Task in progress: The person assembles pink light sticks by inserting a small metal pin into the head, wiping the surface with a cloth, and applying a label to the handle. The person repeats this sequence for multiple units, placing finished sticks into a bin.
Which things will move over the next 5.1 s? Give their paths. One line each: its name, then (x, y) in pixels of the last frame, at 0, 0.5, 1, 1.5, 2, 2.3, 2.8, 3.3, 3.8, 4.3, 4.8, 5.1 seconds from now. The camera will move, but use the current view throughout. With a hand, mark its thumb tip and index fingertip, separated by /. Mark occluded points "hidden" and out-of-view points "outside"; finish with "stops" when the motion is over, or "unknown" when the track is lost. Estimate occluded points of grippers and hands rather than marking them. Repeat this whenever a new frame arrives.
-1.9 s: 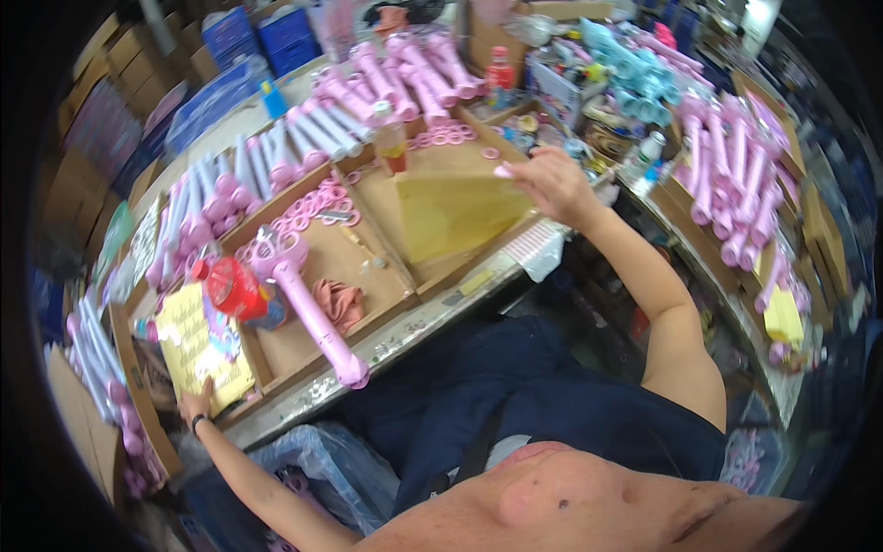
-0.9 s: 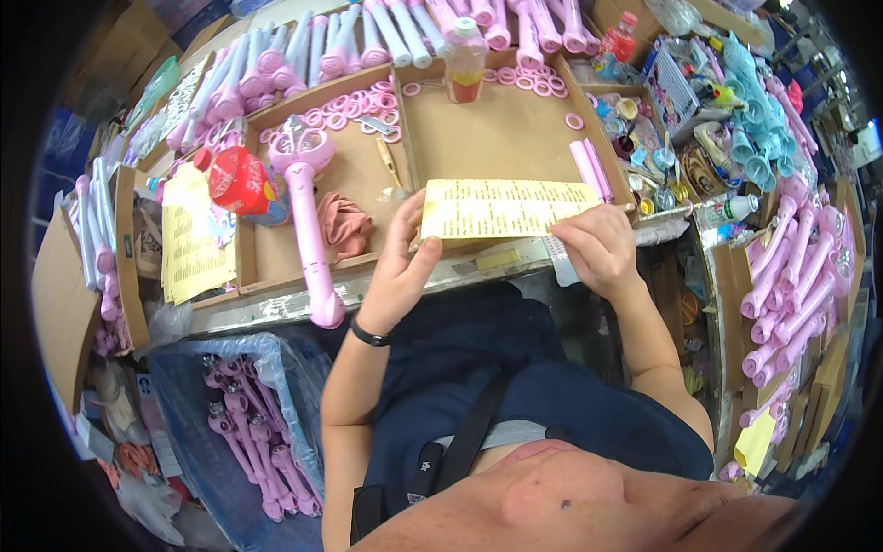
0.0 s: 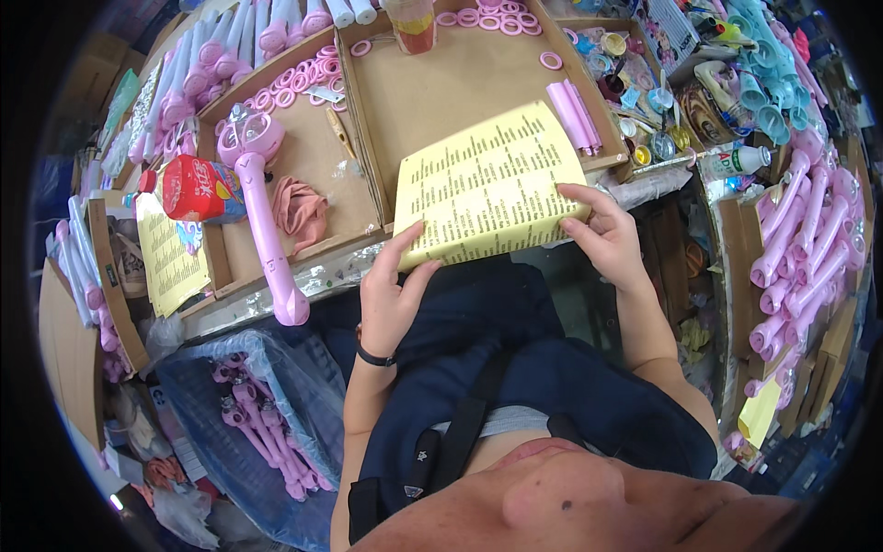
yellow label sheet: (486, 188) (464, 239) (438, 251) (460, 150) (459, 135) (459, 137) (462, 134) (438, 145) stops
clear tea bottle with white cap: (411, 19) (411, 19) (411, 19) (411, 19) (411, 19) (405, 9) (497, 38) (517, 55) (519, 55) (529, 70) (510, 84) (510, 84)
pink light stick with silver crown: (263, 218) (263, 218) (263, 218) (263, 218) (263, 218) (263, 218) (263, 218) (263, 218) (271, 213) (272, 210) (319, 187) (313, 246)
left hand: (437, 269)/(418, 225) (506, 283)/(511, 239) (494, 298)/(486, 267) (376, 113)/(334, 133) (493, 162)/(454, 106) (494, 166)/(454, 107) (494, 174)/(455, 109) (284, 260)/(256, 254) (305, 272)/(295, 242) (307, 266)/(295, 237) (413, 326)/(350, 276) (299, 353)/(293, 274)
right hand: (565, 227)/(558, 190) (539, 261)/(547, 229) (540, 266)/(542, 255) (551, 32)/(546, 25) (474, 69)/(483, 42) (402, 27)/outside (501, 58)/(526, 27) (516, 97)/(556, 55) (506, 62)/(559, 30) (509, 84)/(552, 57) (349, 277)/(343, 223) (370, 326)/(356, 283)

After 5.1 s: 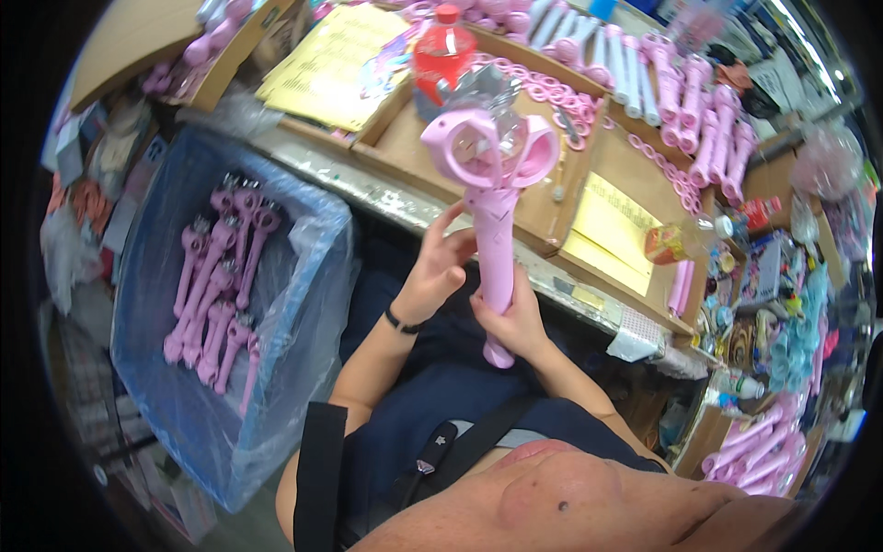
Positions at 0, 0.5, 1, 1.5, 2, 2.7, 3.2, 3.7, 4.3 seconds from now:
pink light stick with silver crown: (493, 207) (428, 248) (410, 250) (416, 233) (364, 235) (356, 238) (356, 233) (434, 277) (455, 285)
salmon-colored cloth: (500, 177) (500, 177) (475, 162) (427, 242) (452, 315) (466, 338) (521, 283) (494, 165) (530, 204)
left hand: (446, 270)/(468, 208) (346, 229)/(419, 188) (348, 212)/(386, 191) (390, 226)/(394, 186) (306, 201)/(330, 171) (276, 217)/(341, 189) (291, 173)/(355, 171) (438, 244)/(443, 242) (445, 254)/(484, 252)
right hand: (473, 302)/(490, 263) (459, 317)/(453, 310) (484, 173)/(481, 165) (400, 256)/(408, 206) (445, 342)/(437, 319) (453, 321)/(439, 318) (531, 245)/(502, 245) (472, 180)/(491, 146) (524, 178)/(457, 155)

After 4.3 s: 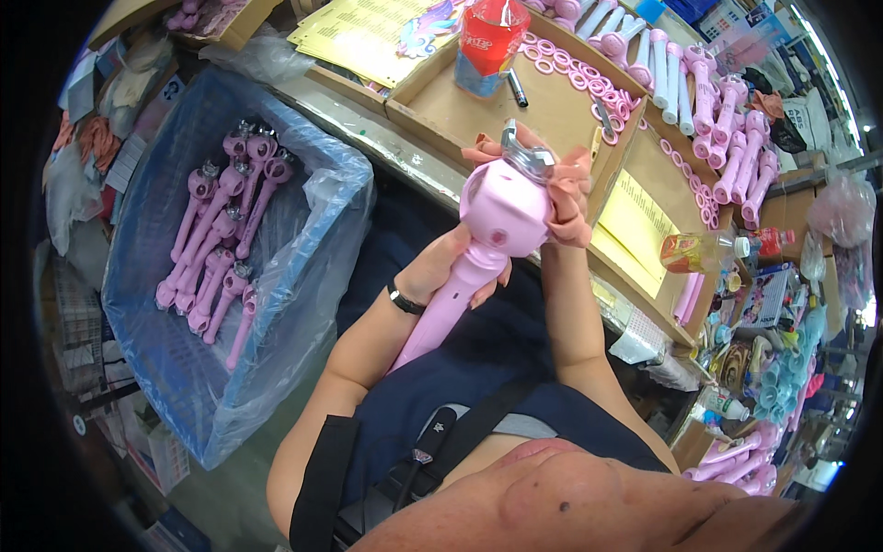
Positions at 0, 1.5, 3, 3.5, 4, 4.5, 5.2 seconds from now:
pink light stick with silver crown: (476, 259) (465, 255) (405, 212) (431, 222) (441, 229) (446, 229) (449, 230)
salmon-colored cloth: (566, 189) (551, 185) (545, 132) stops
thin silver metal tool: hidden hidden hidden (637, 251) (490, 220) (521, 222) (507, 217)
left hand: (477, 225)/(512, 230) (464, 212)/(478, 195) (358, 162)/(415, 151) (387, 164)/(455, 157) (403, 181)/(464, 180) (428, 189)/(454, 183) (448, 197)/(454, 177)
right hand: (569, 161)/(500, 126) (558, 178)/(534, 154) (634, 266)/(629, 277) (636, 264)/(641, 253) (510, 239)/(516, 227) (515, 232)/(523, 219) (521, 216)/(518, 219)

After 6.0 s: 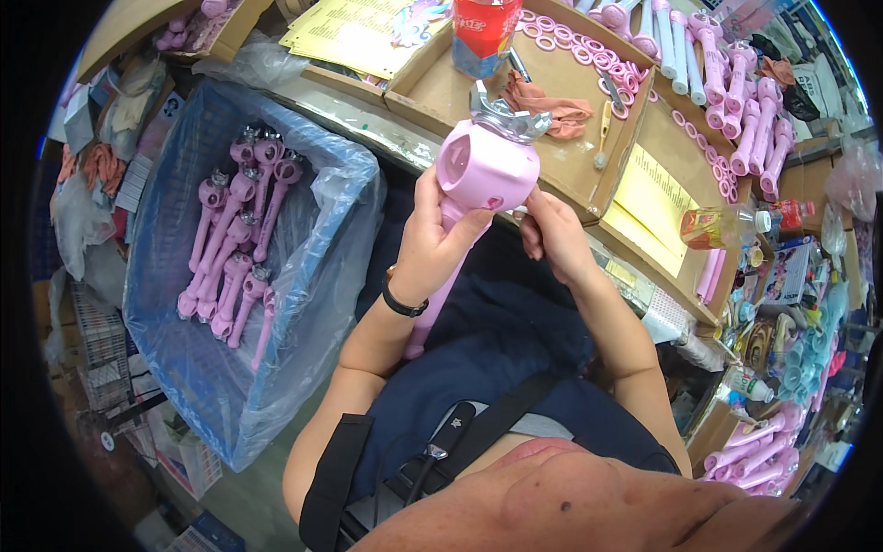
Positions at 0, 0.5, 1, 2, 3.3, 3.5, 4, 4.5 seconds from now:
pink light stick with silver crown: (465, 221) (458, 223) (453, 224) (456, 228) (458, 233) (458, 233) (466, 233) (458, 156)
thin silver metal tool: (520, 211) (511, 211) (518, 216) (529, 213) (533, 221) (511, 214) (518, 218) (517, 269)
left hand: (484, 205)/(457, 162) (472, 202)/(458, 166) (432, 171)/(467, 175) (433, 174)/(467, 177) (426, 182)/(459, 185) (427, 183)/(457, 184) (448, 187)/(460, 167) (478, 172)/(473, 139)
right hand: (525, 193)/(515, 215) (524, 213)/(520, 218) (514, 220)/(523, 213) (527, 211)/(527, 216) (523, 224)/(520, 218) (524, 217)/(525, 213) (531, 224)/(529, 240) (469, 281)/(507, 266)

